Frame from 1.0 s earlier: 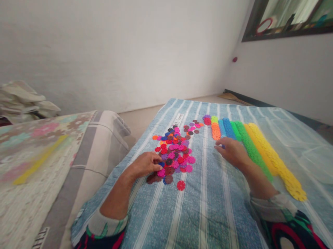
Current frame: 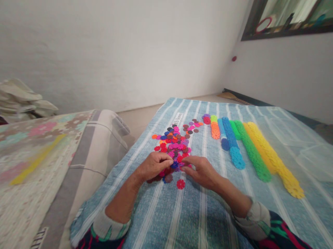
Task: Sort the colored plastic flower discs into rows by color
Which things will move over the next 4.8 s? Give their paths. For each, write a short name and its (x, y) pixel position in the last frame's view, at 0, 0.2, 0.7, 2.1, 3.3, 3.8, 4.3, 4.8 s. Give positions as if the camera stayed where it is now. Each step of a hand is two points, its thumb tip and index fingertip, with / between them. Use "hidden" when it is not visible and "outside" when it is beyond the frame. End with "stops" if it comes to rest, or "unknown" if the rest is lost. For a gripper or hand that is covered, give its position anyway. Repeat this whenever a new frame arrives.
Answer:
dark blue flower disc: (175, 165) (179, 168) (221, 144) (226, 145) (226, 145) (226, 145) hidden hidden
dark blue flower disc: (164, 180) hidden hidden hidden (170, 178) (182, 164) (225, 143) (225, 144)
left hand: (173, 162)/(170, 169) (179, 166)/(175, 172) (161, 179)/(159, 180) (166, 177)/(166, 176) (167, 180)/(167, 178) (175, 172)/(170, 174) stops
right hand: (184, 168)/(180, 167) (183, 168)/(181, 172) (224, 142)/(224, 147) (173, 191)/(170, 177) (175, 180)/(173, 179) (186, 162)/(186, 167) (230, 144)/(228, 145) (229, 144)/(228, 145)

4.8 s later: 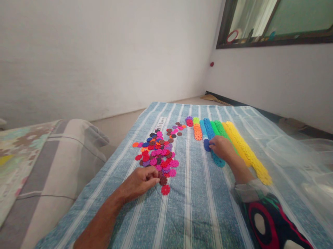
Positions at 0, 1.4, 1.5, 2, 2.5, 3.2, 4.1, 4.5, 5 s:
dark blue flower disc: hidden (143, 145) (142, 145) (172, 155) (176, 160) (188, 147) (207, 148) hidden hidden
dark blue flower disc: hidden hidden hidden hidden hidden hidden (152, 139) (181, 153) (201, 146)
left hand: (158, 180)/(155, 184) (145, 147)/(144, 148) (144, 148)/(144, 150) (170, 156)/(167, 161) (155, 147)/(156, 150) (145, 145)/(144, 144) (153, 141)/(152, 144) (179, 152)/(179, 154) (179, 152)/(179, 153)
right hand: (211, 146)/(210, 147) (180, 163)/(181, 167) (180, 164)/(181, 168) (179, 161)/(176, 156) (180, 160)/(177, 163) (192, 147)/(190, 150) (210, 143)/(209, 146) (187, 151)/(184, 151) (204, 145)/(203, 150)

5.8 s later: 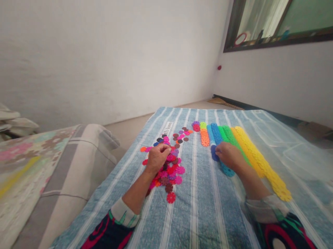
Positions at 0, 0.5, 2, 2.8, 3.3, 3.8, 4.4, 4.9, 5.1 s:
dark blue flower disc: hidden hidden (161, 146) (188, 160) (216, 156) (216, 158) hidden hidden hidden
left hand: (169, 149)/(170, 151) (162, 153)/(164, 153) (164, 147)/(160, 156) (182, 152)/(179, 163) (167, 150)/(162, 156) (159, 152)/(159, 152) (165, 152)/(170, 150) (163, 151)/(169, 145) (164, 152)/(169, 147)
right hand: (218, 152)/(217, 155) (205, 154)/(205, 157) (197, 159)/(198, 164) (193, 160)/(193, 166) (218, 156)/(217, 158) (219, 156)/(218, 156) (211, 153)/(213, 157) (208, 154)/(210, 157) (208, 155)/(209, 157)

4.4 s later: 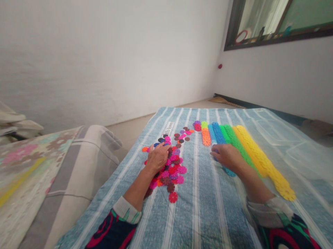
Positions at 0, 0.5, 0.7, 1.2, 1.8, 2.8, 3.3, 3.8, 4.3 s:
dark blue flower disc: hidden hidden hidden hidden (161, 150) (187, 159) (210, 153) (218, 157) (218, 159)
left hand: (167, 152)/(172, 149) (165, 151)/(170, 144) (166, 152)/(170, 146) (164, 152)/(168, 142) (162, 152)/(166, 143) (184, 161)/(184, 148) (175, 156)/(175, 147) (164, 154)/(166, 146) (150, 148)/(153, 145)
right hand: (213, 153)/(214, 157) (210, 153)/(211, 157) (209, 154)/(210, 156) (208, 155)/(209, 157) (207, 155)/(208, 158) (186, 163)/(184, 163) (213, 153)/(212, 157) (223, 157)/(222, 159) (221, 155)/(220, 156)

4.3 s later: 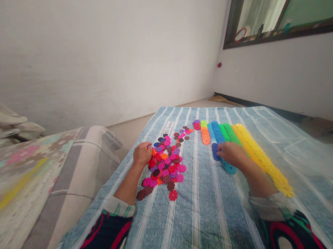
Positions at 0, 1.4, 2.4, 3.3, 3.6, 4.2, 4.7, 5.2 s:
dark blue flower disc: (155, 145) (196, 155) (217, 155) (217, 157) (217, 157) (217, 157) (217, 157) hidden
dark blue flower disc: (161, 140) (161, 140) (161, 140) (161, 140) (161, 140) (162, 140) (161, 140) (189, 154)
left hand: (150, 148)/(153, 145) (194, 154)/(194, 149) (181, 144)/(182, 143) (165, 147)/(168, 143) (162, 145)/(164, 146) (161, 146)/(165, 139) (159, 141)/(161, 138) (189, 150)/(189, 145)
right hand: (220, 153)/(219, 155) (200, 153)/(198, 156) (220, 154)/(218, 156) (193, 165)/(194, 167) (193, 165)/(194, 168) (192, 166)/(194, 168) (192, 164)/(192, 167) (192, 154)/(190, 156)

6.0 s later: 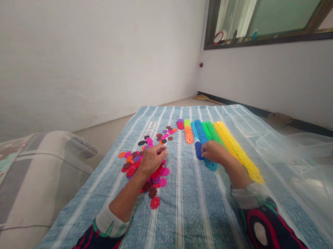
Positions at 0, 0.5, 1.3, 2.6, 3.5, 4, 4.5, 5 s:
dark blue flower disc: hidden hidden (150, 143) (148, 142) (193, 158) (200, 159) (201, 161) (201, 163)
left hand: (166, 152)/(167, 149) (147, 149)/(150, 145) (159, 153)/(161, 150) (145, 146)/(148, 143) (188, 159)/(191, 161) (198, 159)/(201, 161) (175, 161)/(176, 160) (166, 176)/(167, 167)
right hand: (204, 155)/(203, 156) (188, 159)/(188, 162) (172, 170)/(171, 173) (171, 168)/(170, 171) (206, 126)/(206, 134) (205, 128)/(206, 136) (180, 150)/(183, 157) (172, 169)/(173, 175)

